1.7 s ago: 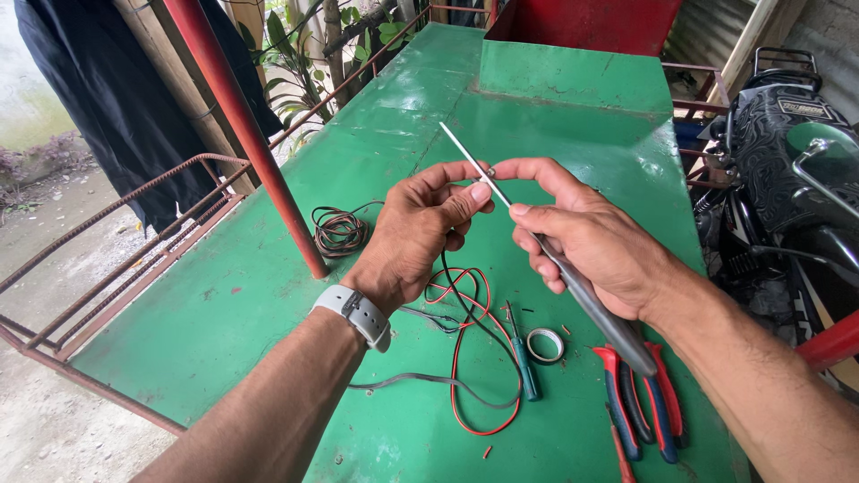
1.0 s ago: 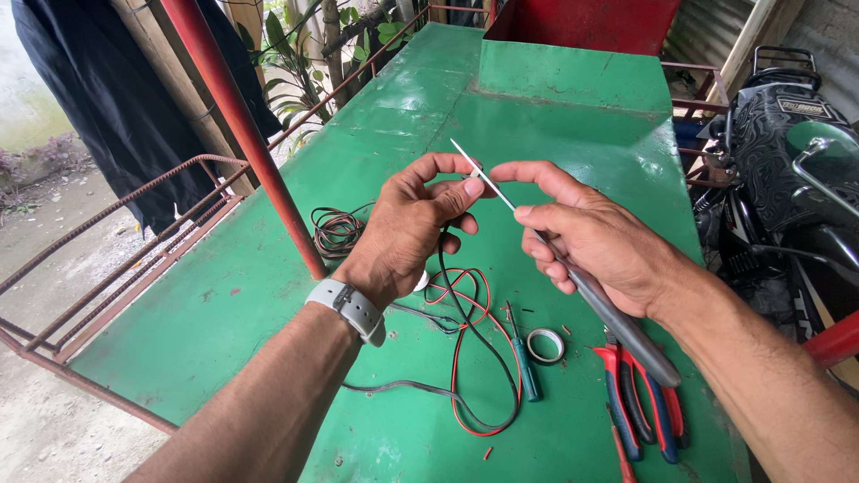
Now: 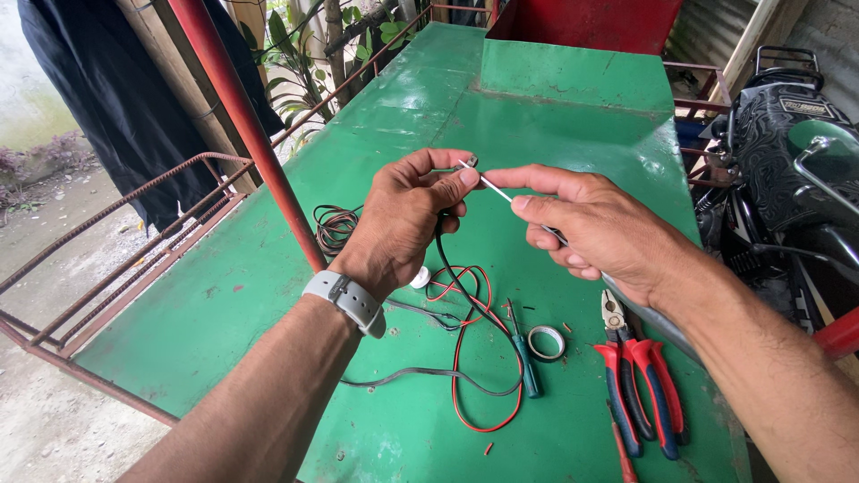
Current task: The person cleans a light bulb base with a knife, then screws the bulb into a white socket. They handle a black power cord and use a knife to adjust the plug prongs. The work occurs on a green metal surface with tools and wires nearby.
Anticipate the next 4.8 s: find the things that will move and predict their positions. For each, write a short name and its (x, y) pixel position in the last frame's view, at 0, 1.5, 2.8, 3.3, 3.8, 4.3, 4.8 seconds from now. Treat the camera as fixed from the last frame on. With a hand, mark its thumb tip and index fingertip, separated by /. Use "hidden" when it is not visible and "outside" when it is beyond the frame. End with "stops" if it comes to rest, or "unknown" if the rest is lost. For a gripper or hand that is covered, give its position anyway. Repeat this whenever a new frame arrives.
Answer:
knife with gray handle: (580, 258) (526, 219) (504, 198) (498, 198) (470, 202) (481, 236) (446, 237)
black power cord with plug: (499, 327) (499, 343) (497, 354) (497, 354) (475, 357) (450, 358) (422, 355)
left hand: (476, 172)/(474, 162) (476, 170)/(474, 171) (470, 173)/(466, 175) (464, 173)/(460, 175) (437, 176)/(438, 172) (396, 183)/(394, 182) (355, 183)/(357, 181)
right hand: (513, 199)/(490, 184) (518, 208)/(491, 186) (509, 203)/(487, 183) (499, 203)/(477, 177) (473, 203)/(454, 187) (435, 210)/(417, 195) (394, 209)/(377, 195)

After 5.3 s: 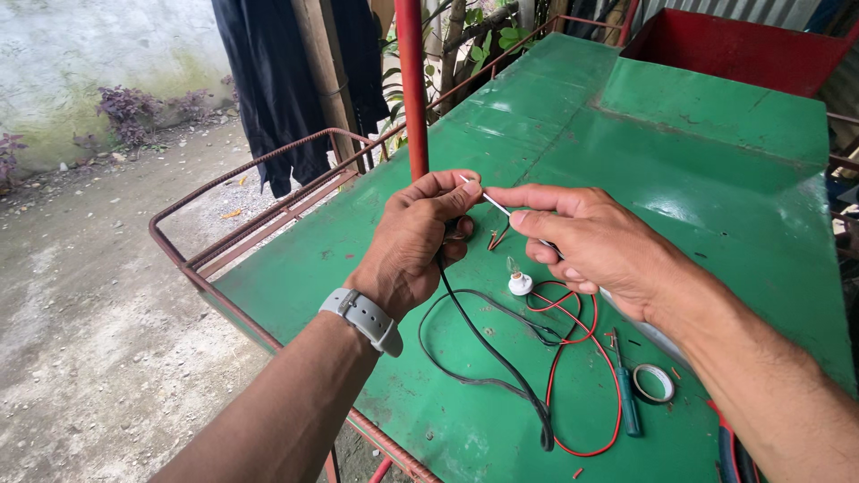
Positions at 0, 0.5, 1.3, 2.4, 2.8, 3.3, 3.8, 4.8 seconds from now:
knife with gray handle: (558, 251) (534, 246) (520, 241) (534, 230) (490, 192) (531, 225) (482, 196) (472, 200)
black power cord with plug: (511, 370) (495, 362) (499, 354) (508, 331) stops
left hand: (474, 184)/(476, 183) (449, 180)/(448, 182) (441, 180)/(439, 180) (454, 173)/(454, 171) (457, 168)/(456, 169) (455, 169)/(457, 172) (453, 173)/(458, 173) (448, 175)/(446, 178)
right hand: (521, 221)/(493, 199) (497, 217)/(473, 199) (483, 210)/(466, 193) (494, 202)/(473, 185) (492, 196)/(473, 177) (493, 196)/(478, 183) (486, 197)/(468, 184) (475, 206)/(455, 184)

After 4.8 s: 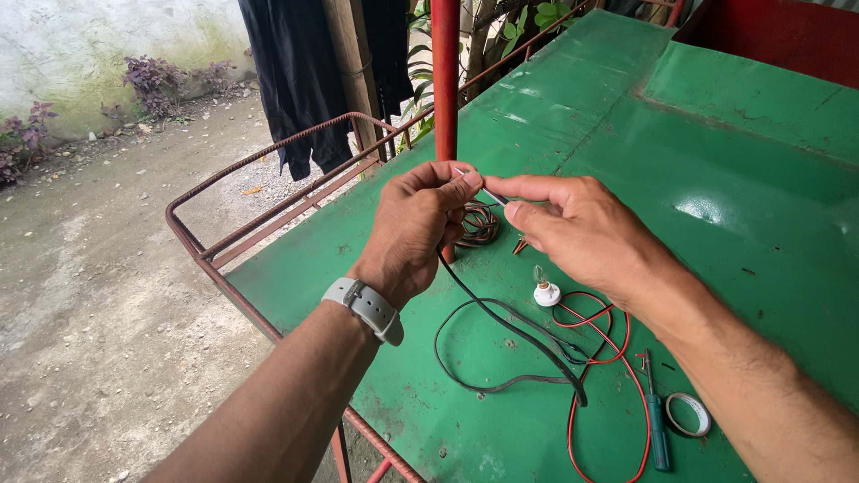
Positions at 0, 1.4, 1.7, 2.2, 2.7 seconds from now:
knife with gray handle: (503, 203) (511, 206) (517, 207) (550, 216) (635, 296)
black power cord with plug: (540, 346) (542, 352) (527, 362) (530, 372) (555, 370)
left hand: (478, 174)/(475, 176) (487, 178)/(482, 182) (492, 178)/(485, 181) (477, 165)/(483, 182) (512, 181)/(526, 172)
right hand: (507, 211)/(485, 183) (518, 217)/(499, 189) (525, 219)/(507, 186) (551, 227)/(537, 192) (572, 222)/(550, 183)

